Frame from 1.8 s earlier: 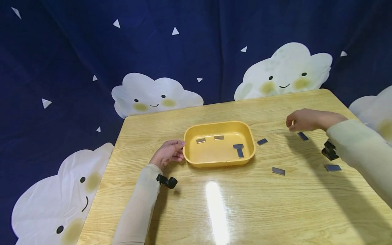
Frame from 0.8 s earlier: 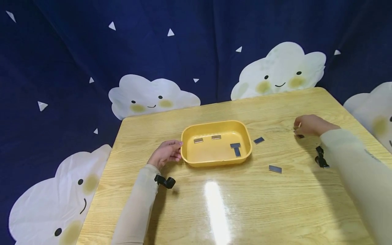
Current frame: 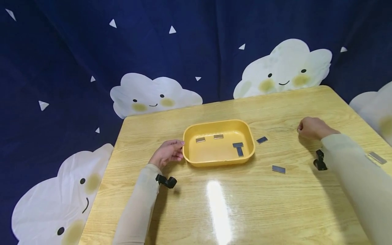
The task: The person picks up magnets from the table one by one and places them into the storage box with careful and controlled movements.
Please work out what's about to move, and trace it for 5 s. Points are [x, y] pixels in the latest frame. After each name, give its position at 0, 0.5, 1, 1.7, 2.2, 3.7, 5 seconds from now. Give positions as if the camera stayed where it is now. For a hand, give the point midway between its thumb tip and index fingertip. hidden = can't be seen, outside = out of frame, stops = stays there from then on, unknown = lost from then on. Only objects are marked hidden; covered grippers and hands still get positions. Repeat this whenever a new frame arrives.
small rectangular metal magnet: [299, 129] [299, 130] [299, 130] [298, 128] [289, 125] [266, 121] [220, 129]
right hand: [303, 132] [302, 130] [301, 132] [299, 127] [290, 124] [263, 126] [226, 128]

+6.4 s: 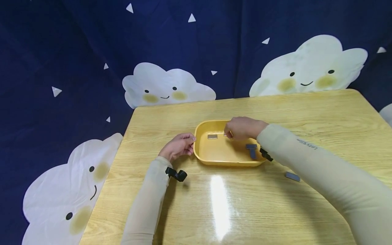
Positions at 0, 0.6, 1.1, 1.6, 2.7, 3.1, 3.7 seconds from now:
right hand: [234, 138] [238, 140] [241, 138] [242, 138] [251, 129] [263, 118] [301, 124]

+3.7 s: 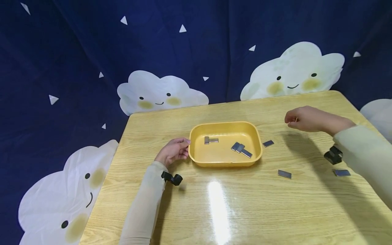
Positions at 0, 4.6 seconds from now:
right hand: [287, 124] [362, 148]

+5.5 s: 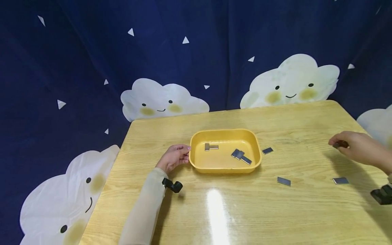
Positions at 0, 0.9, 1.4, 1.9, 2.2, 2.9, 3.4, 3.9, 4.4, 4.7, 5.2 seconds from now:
small rectangular metal magnet: [337, 145] [307, 142] [289, 139] [270, 133] [254, 134] [229, 133] [230, 136] [227, 143] hidden hidden hidden
right hand: [334, 145] [307, 141] [290, 139] [273, 134] [258, 133] [234, 131] [233, 136] [231, 144] [232, 147] stops

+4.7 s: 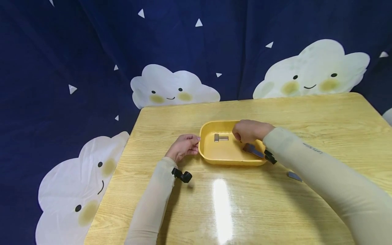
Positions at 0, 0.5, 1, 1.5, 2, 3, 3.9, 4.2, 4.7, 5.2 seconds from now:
right hand: [244, 140] [245, 139] [246, 135] [248, 136] [253, 129] [277, 133] [283, 143] stops

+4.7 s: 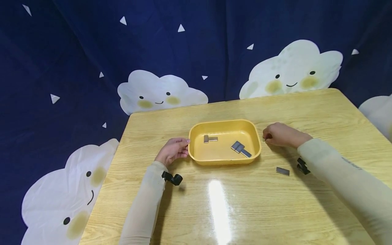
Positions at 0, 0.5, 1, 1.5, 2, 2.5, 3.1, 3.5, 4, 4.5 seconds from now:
small rectangular metal magnet: [265, 139] [265, 139] [266, 140] [270, 139] [270, 134] [267, 128] [264, 120] [261, 122] [253, 121] [240, 127]
right hand: [267, 141] [268, 140] [268, 140] [273, 139] [272, 134] [269, 129] [266, 121] [264, 123] [257, 122] [244, 127]

